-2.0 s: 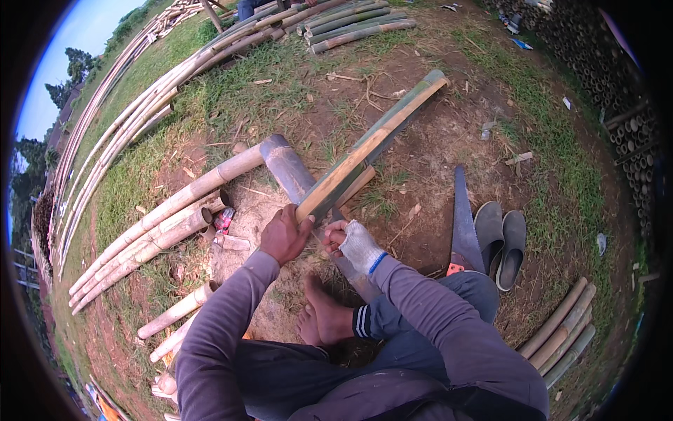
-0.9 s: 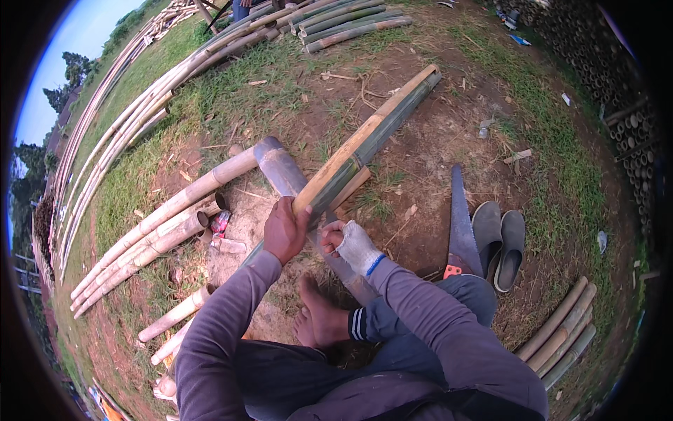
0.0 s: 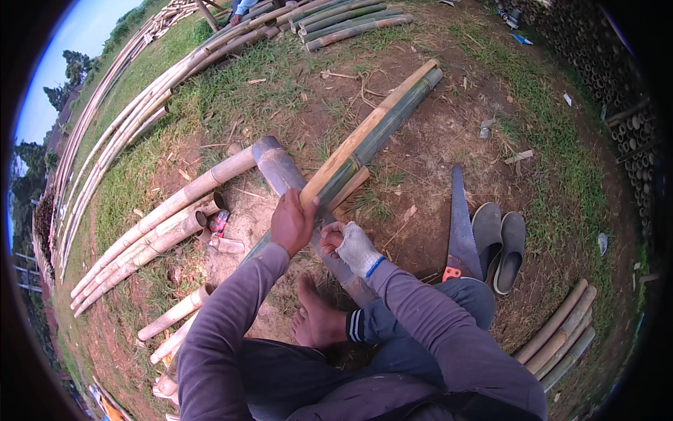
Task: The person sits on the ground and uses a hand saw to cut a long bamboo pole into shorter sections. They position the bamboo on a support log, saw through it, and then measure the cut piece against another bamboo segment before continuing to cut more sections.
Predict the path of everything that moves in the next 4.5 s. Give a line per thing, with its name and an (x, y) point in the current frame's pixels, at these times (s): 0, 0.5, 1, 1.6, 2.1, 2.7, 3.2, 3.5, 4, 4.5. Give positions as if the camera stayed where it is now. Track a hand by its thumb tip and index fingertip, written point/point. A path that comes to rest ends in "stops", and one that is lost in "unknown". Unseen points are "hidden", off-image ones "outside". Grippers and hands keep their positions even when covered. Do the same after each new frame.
hand saw with orange handle: (461, 237) (461, 237) (461, 237) (461, 237) (461, 237) (461, 237) (461, 237) (461, 237) (462, 237) (413, 281)
left hand: (315, 201)/(301, 197) (319, 198)/(305, 192) (322, 194)/(307, 188) (324, 192)/(309, 187) (322, 192)/(309, 188) (318, 191)/(305, 182) (319, 193)/(308, 188) (317, 193)/(306, 187) (316, 194)/(311, 178) (319, 195)/(313, 182)
right hand: (322, 234)/(324, 235) (324, 232)/(326, 233) (326, 232)/(327, 233) (326, 231)/(328, 233) (329, 231)/(328, 233) (329, 228)/(327, 227) (493, 256)/(492, 253) (478, 314)/(484, 312) (487, 301)/(497, 300) (522, 328)/(527, 293)

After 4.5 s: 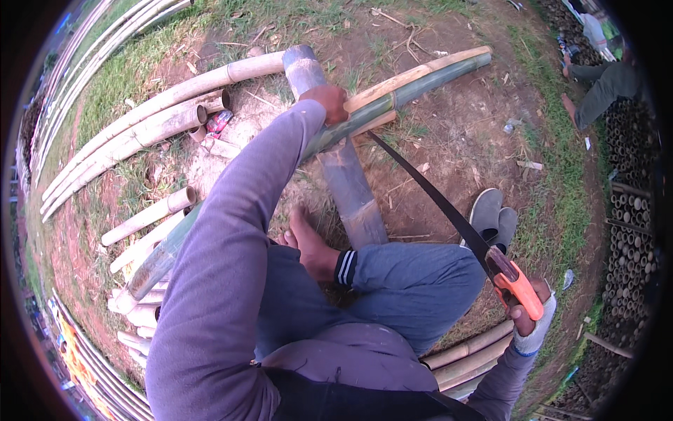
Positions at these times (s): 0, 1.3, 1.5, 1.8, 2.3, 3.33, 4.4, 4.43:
flat tan bamboo strip: (410, 76) (409, 73) (409, 76) (408, 73) (459, 96) (474, 136) stops
long green bamboo pole: (325, 140) (325, 140) (325, 140) (325, 140) (325, 140) (266, 151) (252, 163) (252, 163)
hand saw with orange handle: (466, 230) (389, 190) (393, 193) (372, 170) (370, 166) (359, 198) (325, 185) (325, 184)
left hand: (345, 119)/(341, 104) (344, 117)/(336, 103) (344, 117)/(336, 102) (341, 114)/(335, 102) (412, 123)/(398, 98) (227, 197)/(222, 167) (213, 204)/(210, 174) (213, 205)/(209, 174)
right hand: (513, 311)/(518, 283) (417, 244)/(423, 232) (422, 248)/(429, 233) (397, 222)/(403, 206) (382, 230)/(391, 213) (398, 263)/(405, 259) (364, 247)/(375, 216) (364, 247)/(374, 216)

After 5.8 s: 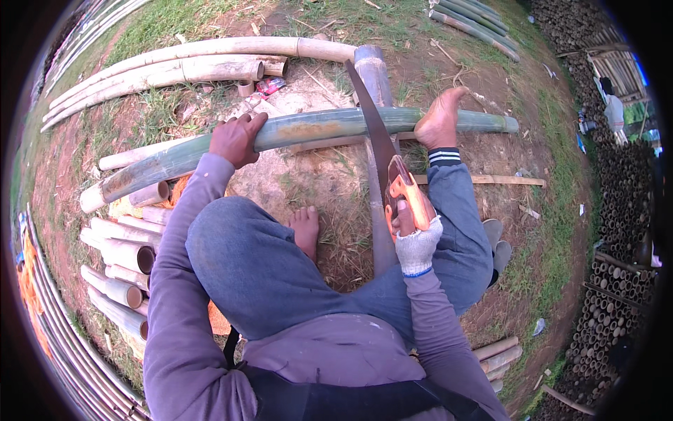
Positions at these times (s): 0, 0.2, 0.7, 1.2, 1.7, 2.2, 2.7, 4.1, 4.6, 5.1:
long green bamboo pole: (303, 127) (301, 128) (296, 130) (300, 128) (329, 125) (330, 121) stops
hand saw with orange handle: (383, 147) (381, 144) (377, 128) (380, 126) stops
right hand: (402, 203)/(407, 192) (402, 200)/(406, 190) (399, 174)/(403, 165) (408, 170)/(404, 162) (399, 172)/(399, 163) stops

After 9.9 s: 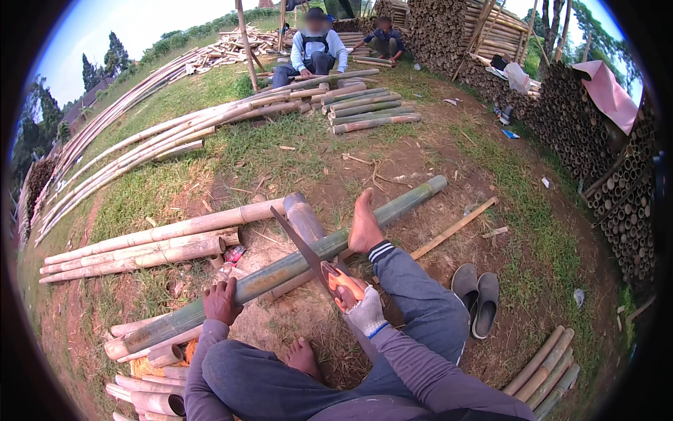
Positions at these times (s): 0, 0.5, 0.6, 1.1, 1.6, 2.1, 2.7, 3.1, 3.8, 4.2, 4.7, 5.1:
long green bamboo pole: (288, 267) (268, 278) (263, 278) (275, 274) (283, 269) (284, 268) (286, 269) (285, 268) (286, 269) (285, 267) (286, 269) (273, 275)

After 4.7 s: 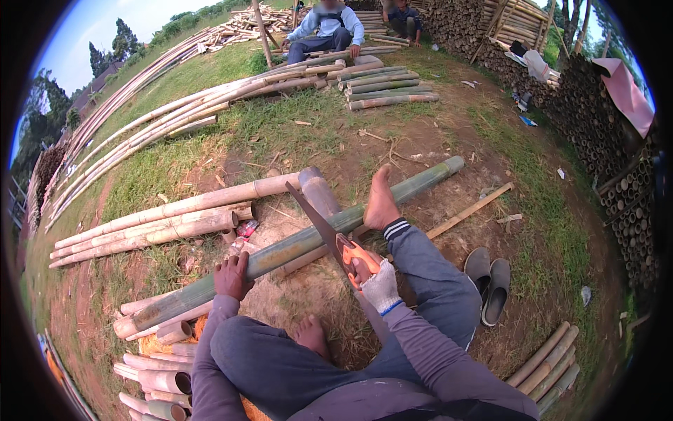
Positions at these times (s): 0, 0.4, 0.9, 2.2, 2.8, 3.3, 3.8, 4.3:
long green bamboo pole: (298, 244) (284, 249) (281, 252) (293, 244) stops
hand saw with orange handle: (330, 235) (325, 238) (347, 265) (332, 245) stops
left hand: (249, 284)/(242, 257) (248, 284)/(242, 255) (248, 285)/(242, 256) (252, 285)/(241, 253) (241, 293)/(222, 267) (238, 293)/(222, 269) stops
right hand: (351, 259)/(351, 256) (351, 261)/(351, 257) (374, 298)/(375, 290) (358, 276)/(359, 271) stops

